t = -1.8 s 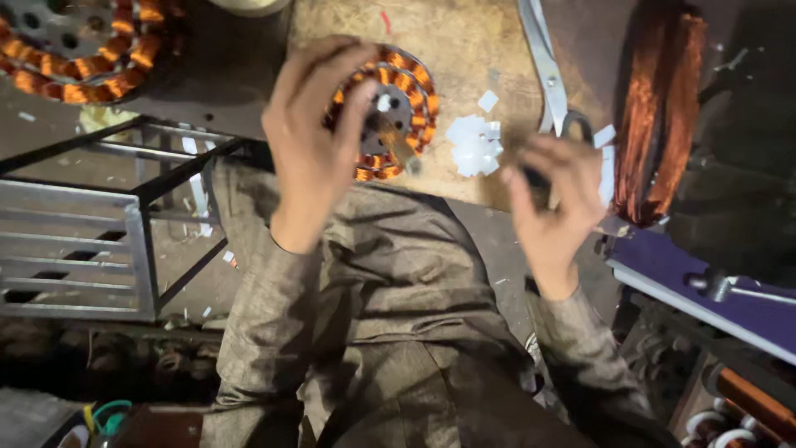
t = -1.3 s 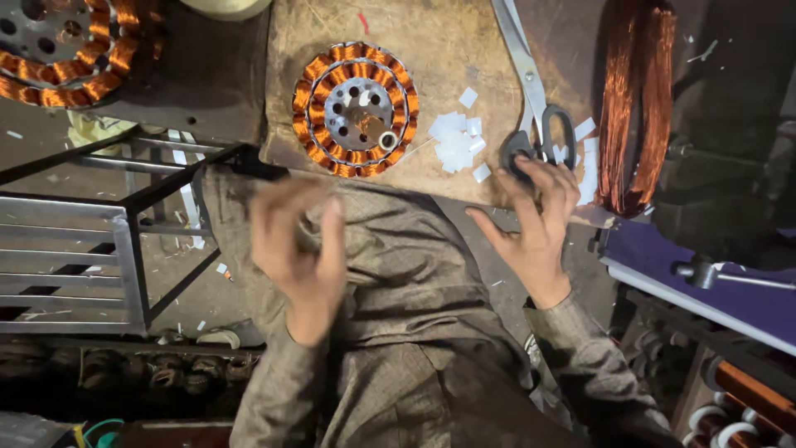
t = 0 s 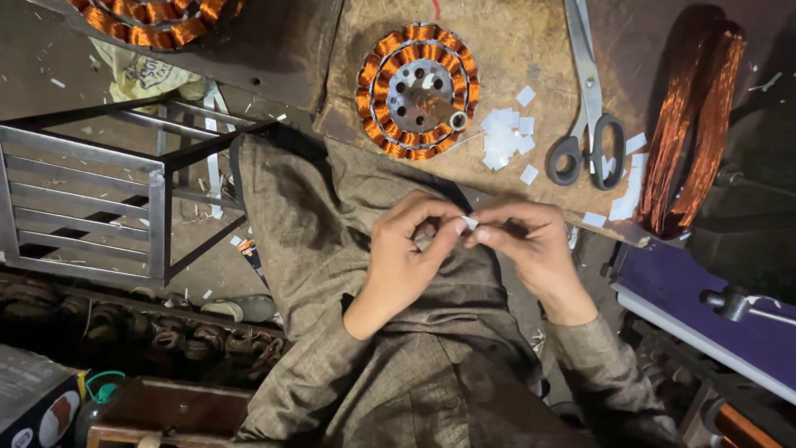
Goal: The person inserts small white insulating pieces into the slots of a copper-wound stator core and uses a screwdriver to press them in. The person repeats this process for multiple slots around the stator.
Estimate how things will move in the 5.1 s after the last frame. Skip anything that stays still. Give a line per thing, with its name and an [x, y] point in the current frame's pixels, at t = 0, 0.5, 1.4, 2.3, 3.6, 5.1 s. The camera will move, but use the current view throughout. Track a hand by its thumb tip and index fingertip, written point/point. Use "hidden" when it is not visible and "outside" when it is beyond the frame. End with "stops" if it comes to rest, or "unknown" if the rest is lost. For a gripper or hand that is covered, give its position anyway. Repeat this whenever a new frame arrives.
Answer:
copper-wound stator with shaft: [418, 92] [418, 92] [418, 92] [418, 161] [431, 177] [462, 165]
small white insulating piece: [470, 223] [478, 234] [479, 235] [458, 179] [457, 186] hidden
left hand: [460, 223]/[459, 215] [468, 246]/[470, 234] [478, 247]/[469, 229] [427, 187]/[408, 137] [448, 196]/[433, 159] [471, 188]/[468, 181]
right hand: [479, 233]/[477, 221] [483, 239]/[486, 236] [490, 236]/[489, 230] [464, 185]/[472, 181] [465, 195]/[477, 181] [485, 203]/[516, 185]

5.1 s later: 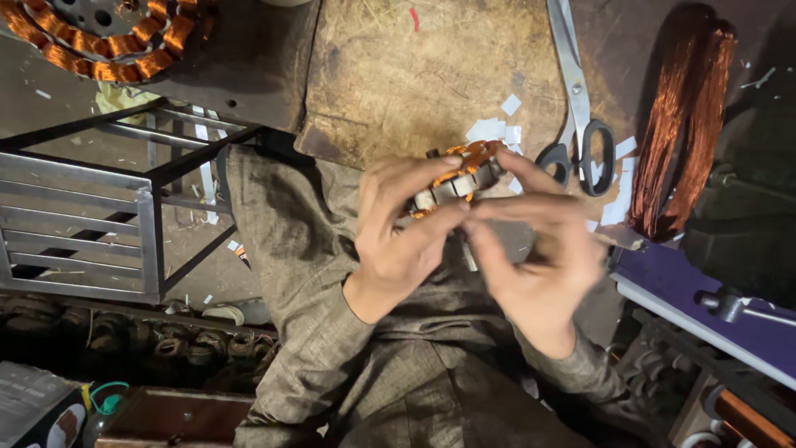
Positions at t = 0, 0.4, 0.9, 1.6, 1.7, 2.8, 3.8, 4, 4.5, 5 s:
copper-wound stator with shaft: [453, 184] [448, 188] [445, 186] [448, 189] [441, 187] [413, 105] stops
small white insulating piece: hidden hidden hidden hidden hidden hidden hidden hidden [482, 195] [466, 219]
left hand: [463, 205]/[459, 201] [461, 207]/[461, 204] [456, 207]/[456, 204] [458, 209]/[458, 203] [451, 207]/[451, 201] [376, 119]/[341, 84] [416, 215]/[406, 204] [419, 217]/[411, 205] [429, 222]/[421, 211] [453, 230]/[452, 215]
right hand: [477, 219]/[508, 204] [490, 203]/[531, 199] [488, 198]/[521, 207] [473, 201]/[500, 193] [467, 196]/[489, 193] [480, 220]/[499, 185] [480, 213]/[497, 188] [475, 226]/[494, 187] [481, 209]/[487, 196] [473, 227]/[475, 218]

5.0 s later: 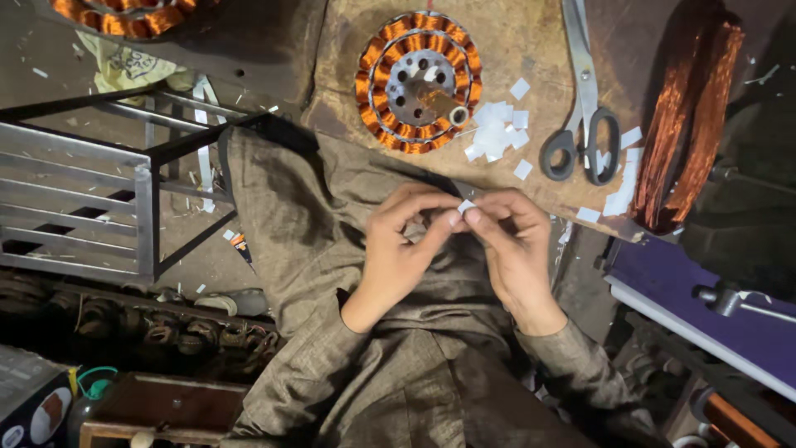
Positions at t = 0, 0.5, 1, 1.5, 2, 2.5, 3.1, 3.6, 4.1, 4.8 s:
copper-wound stator with shaft: [418, 82] [418, 82] [418, 82] [418, 82] [442, 87] [461, 147] [460, 170] [457, 156] [465, 157] [466, 176]
small white insulating piece: [466, 207] [459, 215] [468, 226] [456, 225] [524, 105] [493, 168] [493, 184] [475, 171] hidden hidden
left hand: [454, 217]/[453, 201] [445, 219]/[440, 211] [456, 237]/[453, 222] [456, 231]/[448, 221] [448, 61]/[417, 10] [466, 178]/[452, 115] [476, 191]/[471, 149] [447, 173]/[464, 128] [448, 175]/[470, 131] [448, 203]/[462, 151]
right hand: [473, 216]/[476, 206] [461, 225]/[461, 212] [473, 231]/[474, 226] [463, 228]/[464, 217] [534, 101]/[544, 100] [502, 169]/[506, 170] [499, 190]/[514, 188] [489, 187]/[495, 175] [501, 174]/[498, 156] [464, 193]/[487, 145]

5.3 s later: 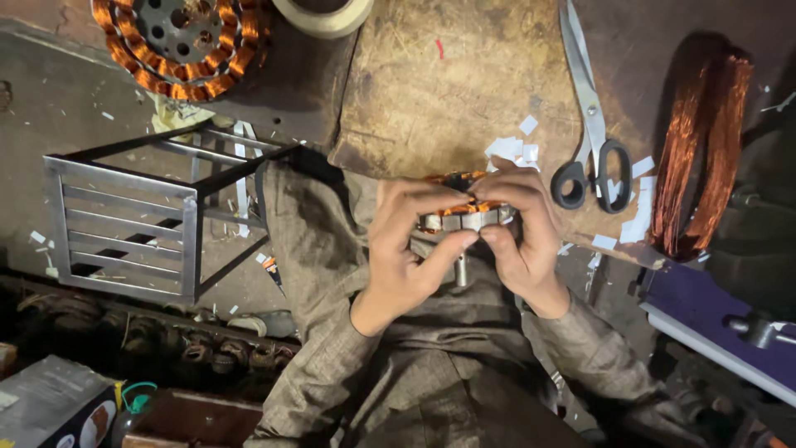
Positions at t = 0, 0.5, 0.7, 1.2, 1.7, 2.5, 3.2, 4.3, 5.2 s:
copper-wound stator with shaft: [465, 212] [455, 219] [458, 203] [458, 136] [473, 147] [479, 185] [477, 184] [479, 178] [479, 161]
green-handled screwdriver: hidden hidden hidden hidden hidden [746, 213] [749, 248] [418, 308] [699, 170]
left hand: [477, 236]/[459, 198] [482, 270]/[451, 217] [465, 233]/[433, 186] [442, 144]/[418, 122] [461, 153]/[435, 130] [490, 207]/[487, 158] [487, 202]/[482, 164] [494, 201]/[496, 147] [500, 180]/[494, 135]
right hand: [478, 232]/[485, 193] [461, 250]/[474, 205] [475, 209]/[483, 170] outside unknown

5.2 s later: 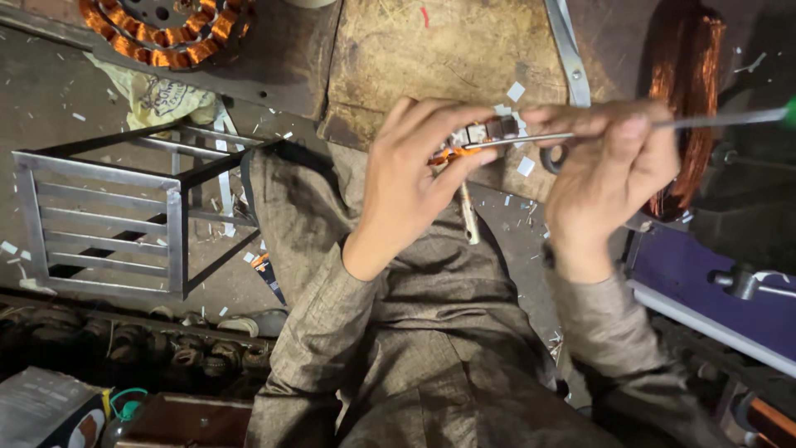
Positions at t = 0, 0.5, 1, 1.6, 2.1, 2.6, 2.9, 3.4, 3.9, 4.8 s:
copper-wound stator with shaft: [470, 138] [437, 113] [418, 94] [418, 94] [418, 94] [418, 94] [418, 94] [447, 144] [467, 168] [468, 161]
green-handled screwdriver: [684, 123] [582, 53] [564, 74] stops
small white insulating piece: hidden hidden [503, 162] [475, 208] [473, 222] [466, 227] [504, 190] [491, 145] [495, 189] [486, 174]
left hand: [491, 153]/[483, 109] [450, 103]/[425, 54] [396, 91]/[366, 61] [465, 211]/[463, 202] [464, 229]/[462, 218] [466, 231]/[457, 219] [448, 172]/[415, 139] [451, 163]/[433, 122] [475, 198]/[461, 148] [481, 182]/[470, 136]
right hand: [633, 114]/[589, 122] [611, 84]/[611, 85] [490, 207]/[511, 174] [484, 215]/[484, 204] [477, 227]/[479, 223] [476, 227]/[474, 218] [503, 182]/[507, 180] [505, 140]/[512, 138] [499, 188]/[510, 180] [493, 176]/[500, 166]

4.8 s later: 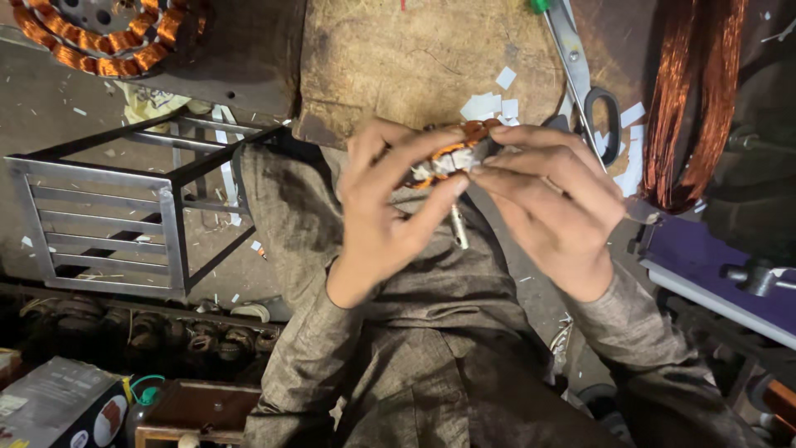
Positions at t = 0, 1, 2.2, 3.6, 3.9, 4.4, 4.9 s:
copper-wound stator with shaft: [450, 159] [434, 191] [437, 146] [441, 137] [441, 139] [389, 78] [389, 67]
green-handled screwdriver: [560, 52] [560, 52] [720, 155] [672, 97] [679, 140] [577, 29] [579, 37]
left hand: [464, 182]/[449, 133] [464, 236]/[439, 179] [461, 170]/[442, 120] [463, 158]/[450, 108] [462, 165]/[449, 112] [395, 34]/[362, 10] [368, 69]/[329, 35]
right hand: [478, 175]/[482, 166] [457, 215]/[468, 176] [682, 149]/[652, 108] [618, 102]/[559, 119] [634, 148]/[569, 137] [571, 64]/[597, 63] [479, 196]/[500, 155]

